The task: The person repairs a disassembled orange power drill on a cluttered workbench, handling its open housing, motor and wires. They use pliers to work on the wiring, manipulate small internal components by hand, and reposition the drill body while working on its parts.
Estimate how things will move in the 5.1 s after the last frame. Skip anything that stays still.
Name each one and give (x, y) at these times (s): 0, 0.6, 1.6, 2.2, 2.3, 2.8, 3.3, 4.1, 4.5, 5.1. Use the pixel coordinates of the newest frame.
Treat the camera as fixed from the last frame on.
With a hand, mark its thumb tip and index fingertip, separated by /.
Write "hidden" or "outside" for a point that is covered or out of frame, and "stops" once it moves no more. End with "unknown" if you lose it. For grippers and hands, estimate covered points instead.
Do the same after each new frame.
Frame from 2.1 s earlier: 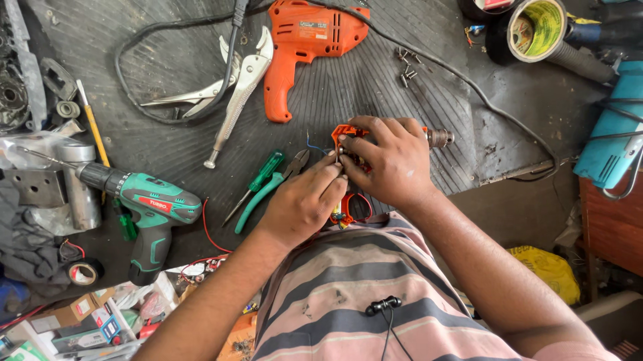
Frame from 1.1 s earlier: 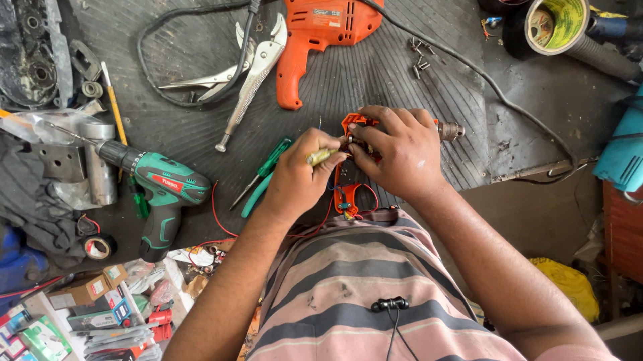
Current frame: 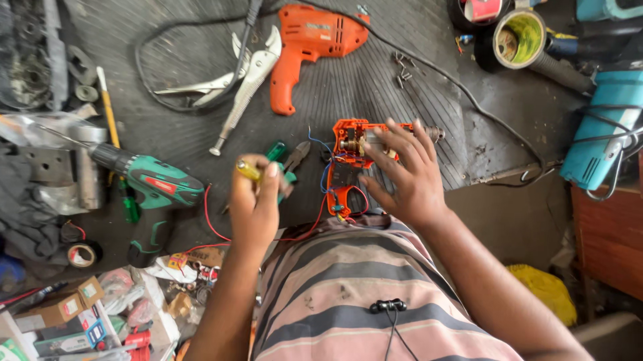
yellow-handled screwdriver: (251, 172) (274, 162) stops
left hand: (275, 164)/(273, 164) (281, 188)/(278, 169) (325, 192)/(322, 185) (332, 190)/(322, 174) (331, 189)/(321, 174) (314, 194)/(310, 184) (330, 195)/(323, 191) (327, 215)/(320, 213) (342, 194)/(325, 193) (339, 205)/(326, 214)
right hand: (366, 178)/(368, 149) (378, 197)/(376, 187) (355, 196)/(354, 172) (348, 190)/(351, 164) (348, 188)/(351, 163) (359, 187)/(347, 158) (360, 200)/(355, 190) (355, 200)/(344, 182) (356, 199)/(347, 181) (350, 192)/(352, 183)

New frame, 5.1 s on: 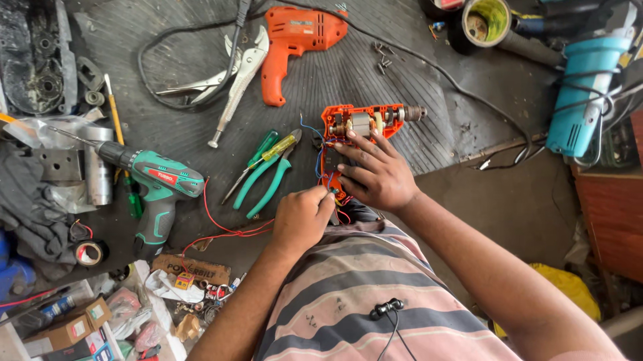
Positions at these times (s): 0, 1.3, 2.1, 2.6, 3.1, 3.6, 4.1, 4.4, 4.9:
teal-handled cutting pliers: (272, 169) (274, 167) (322, 233) (338, 232) (336, 231) (334, 229) (332, 231) (323, 260) (233, 247)
left hand: (333, 193)/(322, 204) (286, 205)/(256, 167) (322, 264)/(338, 244) (344, 257)/(360, 241) (345, 259)/(359, 240) (342, 257)/(356, 238) (347, 246)/(347, 253) (318, 260)/(312, 246) (251, 244)/(251, 236)
right hand: (344, 181)/(345, 171) (349, 187)/(349, 178) (342, 186)/(341, 179) (346, 186)/(345, 180) (347, 184)/(345, 179) (342, 184)/(342, 177) (348, 177)/(351, 171) (372, 173)/(373, 172) (332, 195)/(336, 187)

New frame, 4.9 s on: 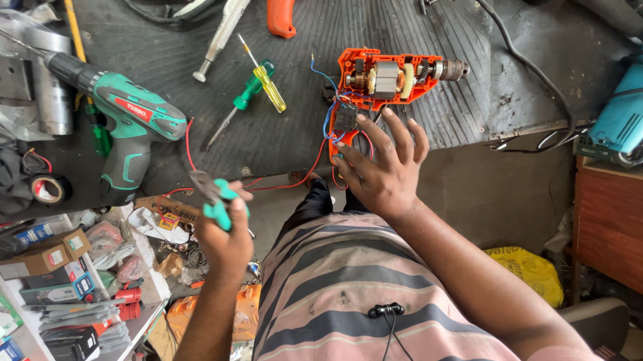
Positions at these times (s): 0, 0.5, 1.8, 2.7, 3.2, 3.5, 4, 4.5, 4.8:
open orange drill housing with motor: (382, 83) (382, 83) (377, 89) (373, 91) (379, 100) (382, 103) (381, 97) stops
teal-handled cutting pliers: (218, 201) (228, 118) (212, 106) stops
left hand: (238, 199)/(240, 190) (252, 162)/(209, 130) (335, 143)/(322, 122) (356, 119)/(327, 109) (359, 125)/(325, 116) (362, 129)/(326, 119) (352, 141)/(345, 112) (342, 132)/(338, 127) (335, 140)/(342, 116)
right hand: (337, 157)/(344, 148) (321, 173)/(350, 144) (372, 140)/(360, 113) (387, 115)/(373, 55) (389, 123)/(380, 68) (391, 127)/(382, 77) (390, 126)/(379, 74) (385, 122)/(377, 69) (384, 122)/(376, 71)

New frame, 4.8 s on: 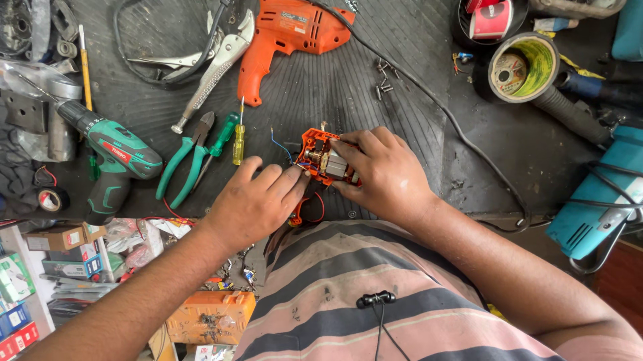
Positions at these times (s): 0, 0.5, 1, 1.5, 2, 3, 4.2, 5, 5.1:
small black plastic component: (292, 147) (292, 147) (292, 147) (292, 147) (292, 147) (292, 147) (291, 152) (334, 193) (336, 193)
left hand: (291, 198)/(301, 177) (284, 206)/(300, 177) (286, 202)/(303, 176) (288, 193)/(304, 173) (290, 195)/(300, 183) (288, 199)/(297, 188) (292, 160)/(290, 143) (325, 207)/(314, 191) (327, 203)/(321, 187)
right hand: (341, 187)/(335, 143) (337, 190)/(334, 141) (339, 190)/(335, 140) (338, 190)/(333, 142) (340, 191)/(333, 142) (343, 190)/(328, 144) (350, 187)/(346, 137) (356, 200)/(354, 192) (353, 201)/(349, 194)

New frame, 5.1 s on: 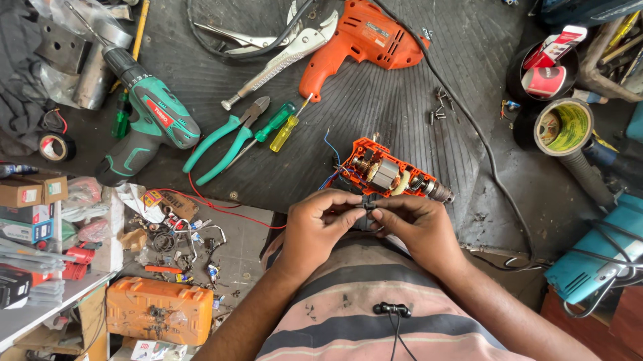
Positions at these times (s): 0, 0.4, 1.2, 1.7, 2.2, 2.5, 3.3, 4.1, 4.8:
small black plastic component: (368, 204) (360, 193) (353, 195) (355, 196) (354, 196) (353, 195) (355, 197) (359, 197) hidden
left hand: (358, 212)/(356, 195) (346, 195)/(361, 180) (348, 190)/(357, 176) (351, 192)/(358, 182) (347, 187)/(350, 180) (347, 186)/(349, 178) (348, 189)/(354, 184) (357, 196)/(359, 189) (331, 190)/(333, 164)
right hand: (378, 214)/(373, 207) (360, 223)/(351, 207) (346, 209)/(332, 203) (344, 205)/(341, 199) (331, 201)/(342, 195) (332, 199)/(343, 197) (331, 201)/(343, 195) (339, 199)/(342, 195) (358, 214)/(369, 207)

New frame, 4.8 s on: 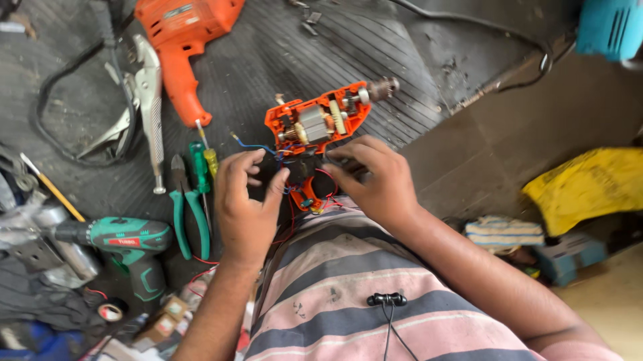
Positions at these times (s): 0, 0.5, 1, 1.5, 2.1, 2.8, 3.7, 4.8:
open orange drill housing with motor: (313, 128) (320, 124) (326, 125) (323, 122) (326, 122) (319, 123) (305, 129) (303, 127)
left hand: (288, 172)/(263, 152) (312, 163)/(261, 134) (319, 163)/(264, 130) (318, 160)/(257, 124) (317, 158)/(260, 120) (307, 160)/(254, 120) (301, 167)/(284, 178) (296, 155)/(292, 144)
right hand: (328, 169)/(333, 153) (336, 150)/(330, 138) (343, 153)/(338, 142) (340, 146)/(335, 143) (345, 147)/(343, 142) (336, 151)/(321, 114) (330, 147)/(299, 118) (323, 139)/(285, 105)

